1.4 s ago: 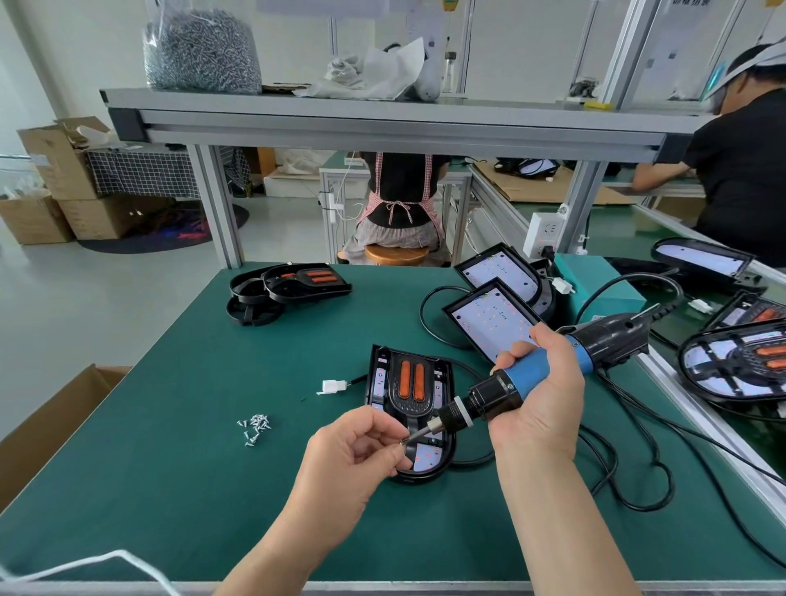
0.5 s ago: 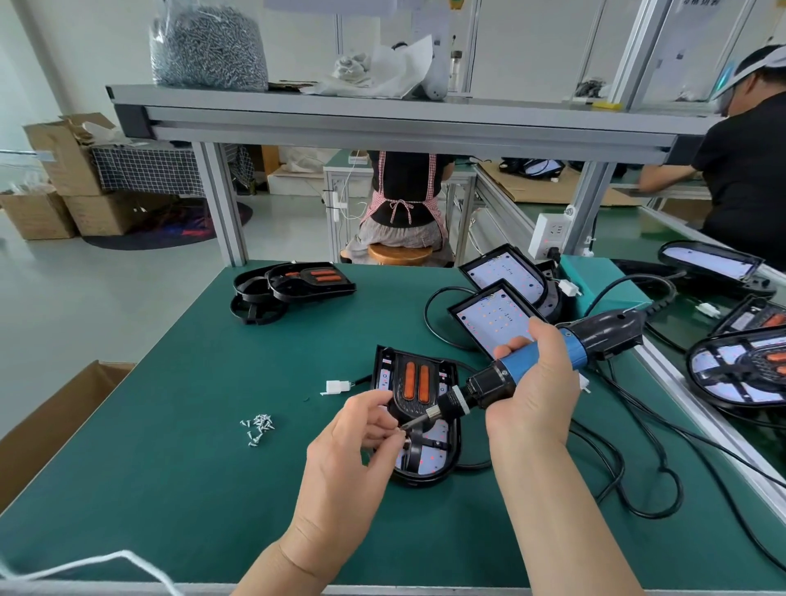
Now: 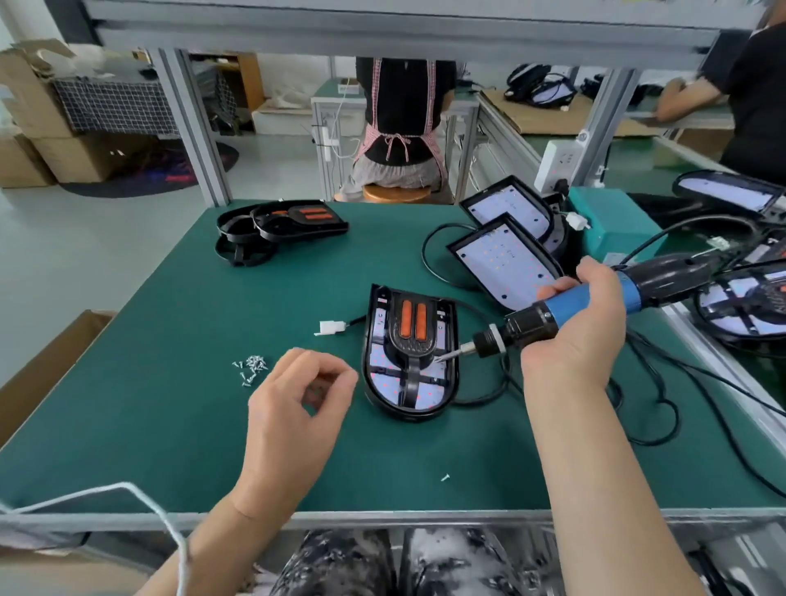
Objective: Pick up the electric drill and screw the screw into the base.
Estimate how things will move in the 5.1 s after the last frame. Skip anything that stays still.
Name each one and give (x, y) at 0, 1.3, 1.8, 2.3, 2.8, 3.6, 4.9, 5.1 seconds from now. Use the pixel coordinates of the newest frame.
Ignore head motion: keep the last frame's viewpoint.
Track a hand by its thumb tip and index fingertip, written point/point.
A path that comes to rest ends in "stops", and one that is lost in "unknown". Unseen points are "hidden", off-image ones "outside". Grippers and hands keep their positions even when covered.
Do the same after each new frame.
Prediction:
blue and black electric screwdriver: (583, 304) (570, 302) (563, 291) (571, 287) (556, 285) (535, 282) (454, 257) (434, 249)
small silver screw: (445, 477) (416, 363) (416, 350) (420, 351) (412, 363) (395, 349) (381, 361) (380, 360)
left hand: (352, 373)/(352, 383) (409, 362)/(418, 368) (411, 358)/(416, 350) (415, 358)/(416, 351) (410, 373)/(413, 369) (398, 359)/(384, 327) (432, 388)/(385, 338) (429, 386)/(377, 332)
right hand: (573, 259)/(577, 274) (572, 253)/(575, 269) (565, 240)/(569, 258) (569, 239)/(575, 256) (548, 238)/(553, 243) (525, 239)/(535, 248) (426, 231)/(438, 234) (400, 231)/(411, 227)

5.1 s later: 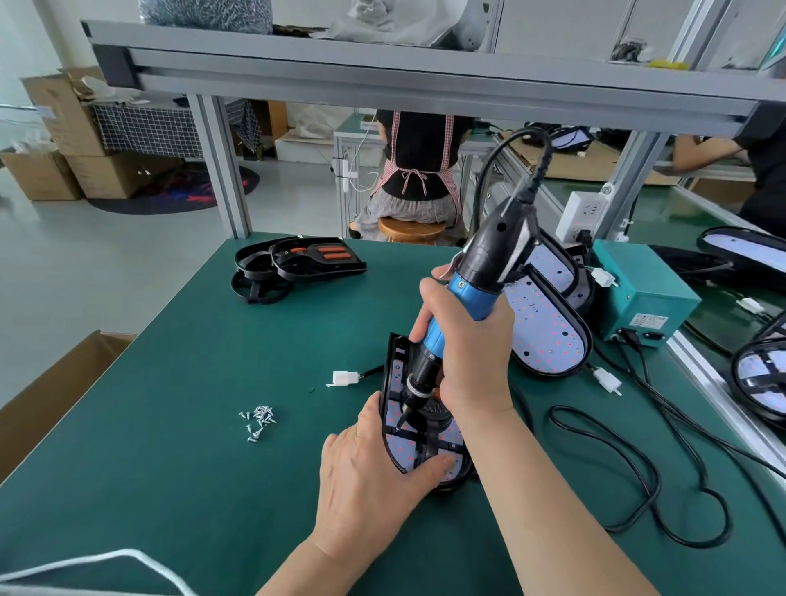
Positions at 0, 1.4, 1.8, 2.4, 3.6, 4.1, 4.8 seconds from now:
blue and black electric screwdriver: (462, 307) (582, 357) (576, 368) (580, 371) (593, 354) (588, 357) (568, 362)
small silver screw: hidden hidden hidden (265, 401) (414, 420) (418, 428) (411, 418)
left hand: (449, 455)/(393, 384) (296, 416)/(303, 419) (242, 435)/(255, 426) (262, 395)/(265, 381) (407, 429)/(415, 418) (412, 440)/(419, 425) (405, 426)/(408, 370)
right hand: (427, 287)/(438, 282) (575, 310)/(587, 314) (570, 331)/(580, 335) (584, 329)/(589, 342) (600, 295)/(594, 322) (590, 303)/(587, 322) (569, 316)/(575, 325)

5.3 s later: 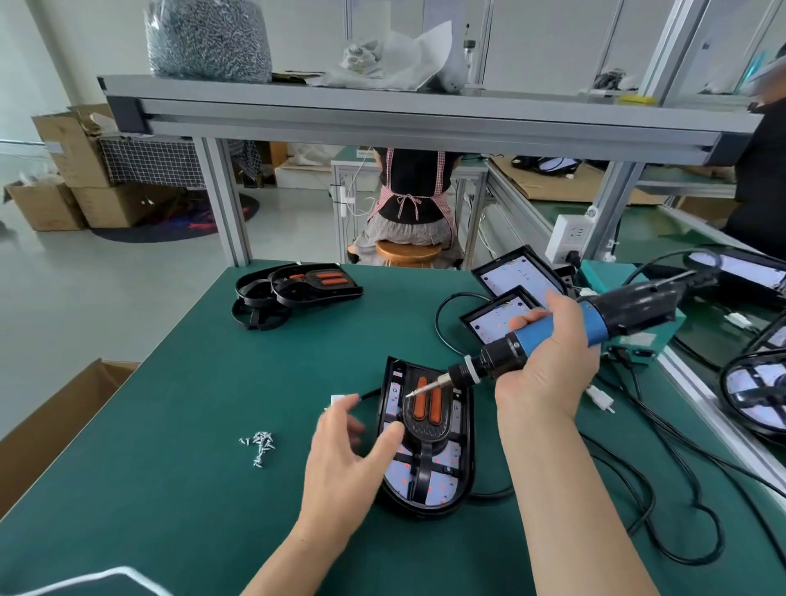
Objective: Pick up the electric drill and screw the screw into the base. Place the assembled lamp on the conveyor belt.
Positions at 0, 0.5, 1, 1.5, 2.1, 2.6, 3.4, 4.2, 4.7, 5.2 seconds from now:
blue and black electric screwdriver: (549, 333) (491, 273) (470, 279) (458, 278) (436, 277) (552, 263) (615, 416) (621, 421) stops
assembled lamp with orange strips: (426, 433) (427, 429) (427, 430) (427, 430) (425, 431) (425, 430) (397, 412) (458, 396) (541, 421) (550, 418)
small silver screw: (409, 394) (408, 361) (401, 367) (401, 368) hidden hidden hidden hidden hidden hidden
left hand: (397, 422)/(367, 391) (423, 404)/(401, 382) (421, 402)/(404, 378) (418, 406)/(414, 375) (420, 408)/(412, 378) (424, 402)/(383, 383) (393, 391)/(366, 397) (448, 384)/(437, 373) (529, 403)/(533, 412) (557, 390)/(526, 394)
right hand: (541, 296)/(553, 303) (472, 250)/(485, 251) (449, 256)/(460, 260) (436, 258)/(444, 260) (403, 272)/(416, 269) (522, 227)/(538, 232) (586, 398)/(613, 410) (585, 376)/(622, 353) unknown

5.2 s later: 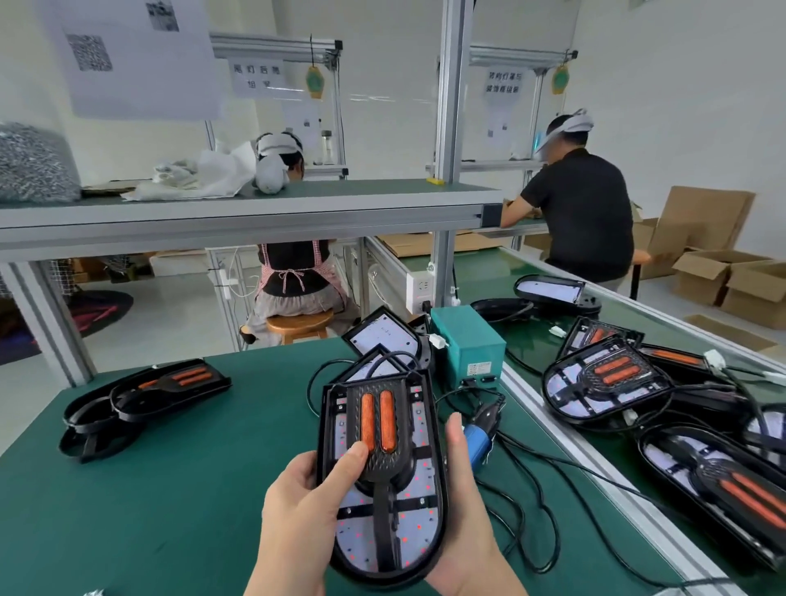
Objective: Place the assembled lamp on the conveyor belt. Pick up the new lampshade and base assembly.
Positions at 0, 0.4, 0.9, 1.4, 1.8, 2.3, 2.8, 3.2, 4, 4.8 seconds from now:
assembled lamp with orange strips: (382, 473) (384, 471) (565, 384) (778, 401) outside (755, 385) (747, 383) (748, 394) (692, 397) (692, 397)
left hand: (378, 446)/(363, 455) (360, 445)/(354, 454) (288, 476)/(304, 485) (295, 493)/(303, 506) (293, 496)/(303, 507) (295, 497)/(308, 503) (296, 500)/(310, 508) (304, 494)/(313, 512) (310, 504)/(315, 513) (127, 422)/(108, 391)
right hand: (471, 376)/(392, 391) (389, 460)/(375, 445) (575, 385)/(559, 369) outside/(775, 427) outside (757, 389)/(770, 438) (726, 397)/(694, 421) (711, 399)/(684, 410) (403, 394)/(387, 417) (301, 456)/(293, 482)

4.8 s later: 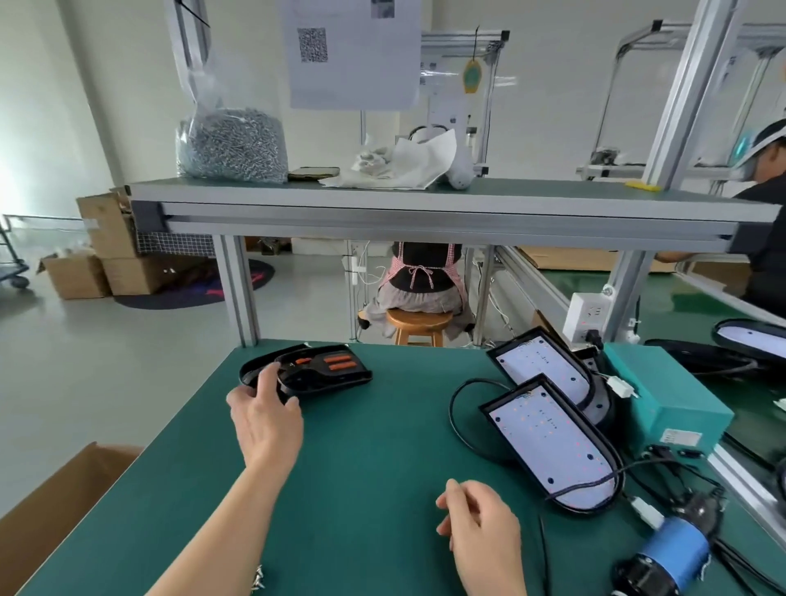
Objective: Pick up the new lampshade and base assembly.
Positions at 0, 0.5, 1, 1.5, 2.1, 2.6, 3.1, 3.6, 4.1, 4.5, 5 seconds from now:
black lampshade frame with orange strips: (323, 369) (323, 369) (318, 368) (331, 392) (378, 445) (376, 444) (347, 432) (370, 427) (456, 460) (454, 515) (454, 532)
lamp base with white LED board and cable: (555, 445) (555, 445) (555, 445) (555, 445) (543, 438) (523, 398) (460, 514) (450, 563) outside outside outside
left hand: (289, 397)/(278, 363) (292, 385)/(285, 390) (283, 395)/(266, 379) (316, 421)/(313, 418) (364, 497)/(344, 480) (367, 494)/(346, 484) (351, 483)/(331, 483) (374, 505)/(345, 502) (442, 542)/(410, 530) (411, 487)/(409, 486) (433, 502)/(427, 480)
right hand: (450, 485)/(441, 514) (449, 486)/(443, 515) (449, 486)/(442, 513) (467, 469)/(455, 495) (562, 416)/(576, 398) (561, 378)/(557, 362) (501, 530)/(490, 475) (486, 544)/(499, 479) (500, 466)/(491, 454) (505, 506)/(511, 531) (501, 525)/(500, 526)

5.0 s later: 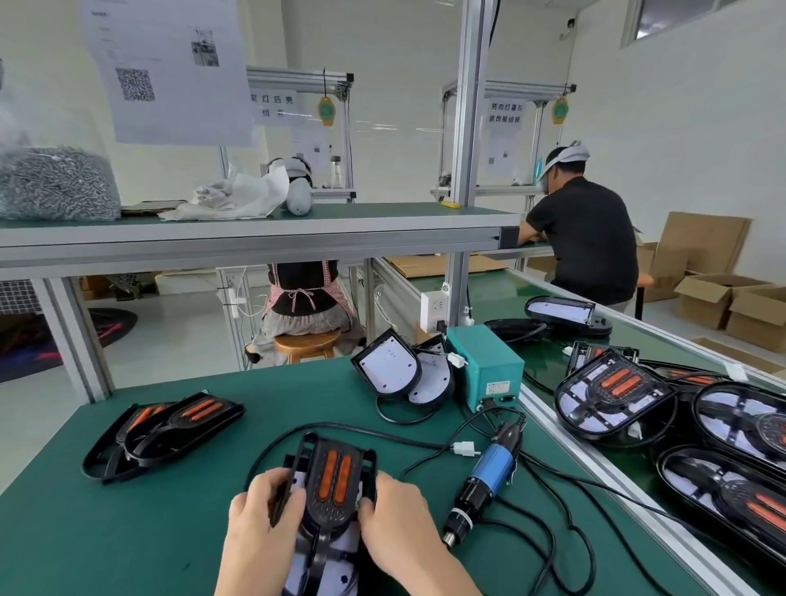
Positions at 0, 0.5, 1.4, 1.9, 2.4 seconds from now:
black lampshade frame with orange strips: (328, 510) (309, 532) (290, 532) stops
lamp base with white LED board and cable: (325, 535) (307, 541) (285, 533) stops
left hand: (303, 488)/(296, 470) (319, 529)/(271, 507) (303, 524)/(266, 510) unknown
right hand: (366, 490)/(367, 492) (344, 501)/(342, 463) (353, 454)/(341, 446) (365, 408)/(357, 382) (324, 452)/(317, 467)

